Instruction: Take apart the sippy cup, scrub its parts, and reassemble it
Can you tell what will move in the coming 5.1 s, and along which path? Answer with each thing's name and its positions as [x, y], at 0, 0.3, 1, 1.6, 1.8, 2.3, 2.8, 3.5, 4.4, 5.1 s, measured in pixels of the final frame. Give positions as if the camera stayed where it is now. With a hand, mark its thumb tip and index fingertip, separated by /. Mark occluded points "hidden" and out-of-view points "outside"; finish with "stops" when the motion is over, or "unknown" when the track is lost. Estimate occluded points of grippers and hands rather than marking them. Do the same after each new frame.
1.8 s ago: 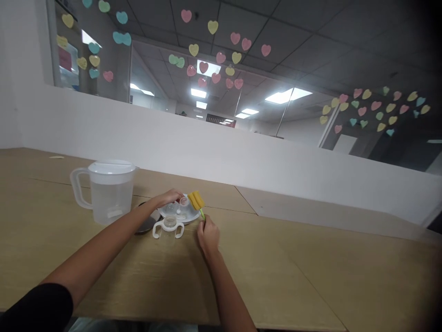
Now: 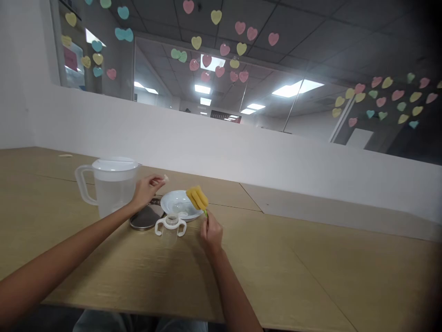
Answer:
yellow sponge brush with green handle: [200, 201] [200, 201] [205, 187] [201, 193] [200, 192] [199, 193] [182, 205] [185, 199] [188, 196] [177, 192]
clear dome cap: [178, 208] [178, 208] hidden hidden hidden hidden [165, 196] [148, 188] [152, 200] hidden
clear straw with white weighted end: [162, 183] [155, 200] [153, 208] [151, 214] [151, 214] [151, 214] [151, 214] [151, 214] [151, 214] hidden
left hand: [166, 182]/[164, 181] [154, 201]/[153, 201] [188, 201]/[186, 202] [186, 200]/[182, 202] [182, 200]/[179, 203] [180, 206]/[179, 199] [163, 204]/[169, 193] [150, 198]/[151, 186] [144, 208]/[157, 201] [154, 202]/[159, 201]
right hand: [207, 218]/[204, 209] [207, 217]/[204, 211] [207, 206]/[206, 195] [205, 208]/[204, 199] [205, 209]/[203, 201] [203, 208]/[202, 202] [196, 215]/[193, 209] [199, 211]/[195, 205] [199, 210]/[198, 205] [191, 204]/[187, 202]

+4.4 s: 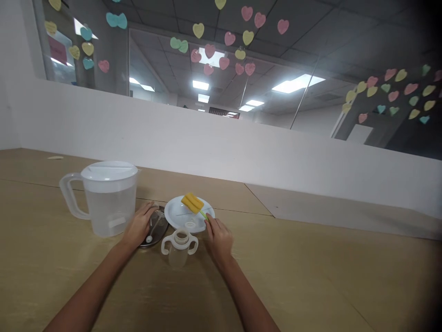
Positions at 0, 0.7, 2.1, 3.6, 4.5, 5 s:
yellow sponge brush with green handle: [195, 206] [182, 199] [183, 193] [192, 188] [185, 193] [169, 208]
left hand: [145, 221]/[159, 210] [157, 215]/[163, 212] [162, 214]/[163, 213] stops
right hand: [209, 222]/[206, 215] [198, 213]/[194, 210] [202, 200]/[198, 199] [208, 199]/[205, 202] [200, 202]/[197, 204] [195, 206]/[191, 206]

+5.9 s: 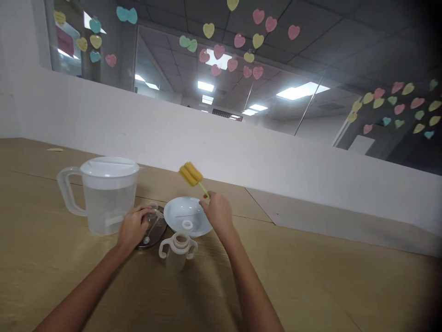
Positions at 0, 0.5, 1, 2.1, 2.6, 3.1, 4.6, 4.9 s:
yellow sponge brush with green handle: [194, 178] [181, 202] [185, 190] [169, 192] [181, 188] [187, 190] [195, 180] [193, 183]
clear sippy cup body with white handles: [178, 252] [178, 252] [178, 252] [178, 252] [178, 252] [178, 252] [180, 247] [164, 227]
white screw ring: [187, 225] [187, 225] [188, 214] [155, 205] [155, 208] [155, 208] [145, 225] [145, 225]
left hand: [144, 217]/[154, 214] [153, 216]/[160, 218] [154, 217]/[162, 216] [155, 213]/[150, 201] [157, 213]/[152, 200] [159, 213]/[151, 200] [180, 255]/[186, 230] [172, 233]/[165, 214]
right hand: [202, 203]/[204, 200] [190, 223]/[194, 218] [197, 211]/[195, 209] [189, 200]/[186, 205] [198, 197]/[195, 202] [201, 198]/[198, 202] [215, 190]/[209, 193] [216, 194]/[210, 201]

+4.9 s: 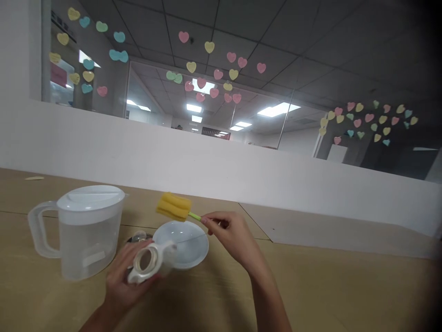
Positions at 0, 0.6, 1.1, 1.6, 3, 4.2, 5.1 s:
yellow sponge brush with green handle: [179, 208] [166, 246] [159, 252] [161, 253] [197, 228] [207, 255] [207, 255]
clear sippy cup body with white handles: [148, 263] [144, 249] [146, 253] [142, 243] [175, 292] [177, 289] [177, 289]
thin wire straw brush: [189, 239] [189, 239] [189, 239] [189, 239] [189, 239] [189, 239] [170, 238]
left hand: [158, 268]/[151, 246] [154, 248]/[150, 229] [158, 256]/[160, 236] [153, 255]/[160, 239] [182, 300]/[178, 264] [144, 252]/[146, 255] [149, 258]/[147, 263]
right hand: [203, 219]/[198, 226] [194, 243]/[189, 251] [175, 251]/[177, 251] [187, 257]/[188, 270] [220, 236]/[218, 244] [210, 231]/[211, 234] [191, 220]/[190, 218]

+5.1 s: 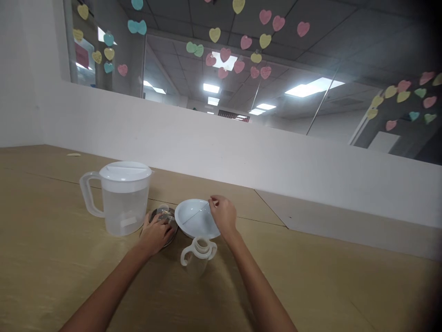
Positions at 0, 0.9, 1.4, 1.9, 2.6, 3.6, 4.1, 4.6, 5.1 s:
thin wire straw brush: [198, 211] [204, 201] [225, 197] [208, 213] [201, 215] hidden hidden hidden hidden
clear silicone nipple: hidden [170, 206] [187, 214] [190, 222] [190, 224] stops
left hand: [173, 228]/[171, 232] [168, 215]/[171, 214] [186, 233]/[189, 214] [187, 240]/[193, 224] [188, 241]/[194, 226] stops
right hand: [212, 200]/[210, 198] [213, 186]/[212, 183] [238, 184]/[238, 176] [207, 202]/[198, 200] [200, 205]/[192, 203] [198, 215]/[190, 221] [199, 217]/[189, 224] [195, 221]/[187, 226] [195, 221]/[191, 223]

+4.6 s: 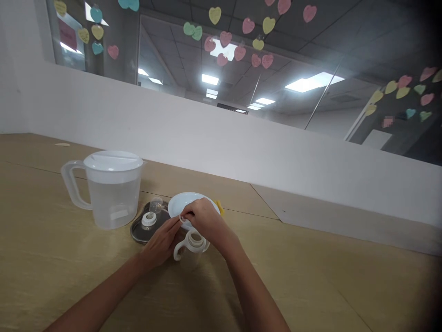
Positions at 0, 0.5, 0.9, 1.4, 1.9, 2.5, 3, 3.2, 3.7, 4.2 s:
thin wire straw brush: hidden hidden hidden hidden hidden hidden [194, 213] [196, 212] [223, 184] [206, 211]
left hand: [178, 234]/[187, 218] [180, 236]/[189, 221] [180, 234]/[188, 217] [180, 234]/[190, 220] [182, 235]/[189, 227] [186, 241]/[193, 232] [184, 242]/[194, 228] [184, 242]/[195, 227] [184, 241]/[195, 226] [185, 242]/[196, 223]
right hand: [188, 214]/[179, 219] [188, 214]/[184, 216] [192, 210]/[185, 212] [190, 212]/[184, 215] [189, 210]/[181, 211] [195, 207]/[185, 210] [205, 206]/[191, 209] [209, 206]/[196, 209] [253, 183]/[245, 188] [224, 195]/[222, 193]

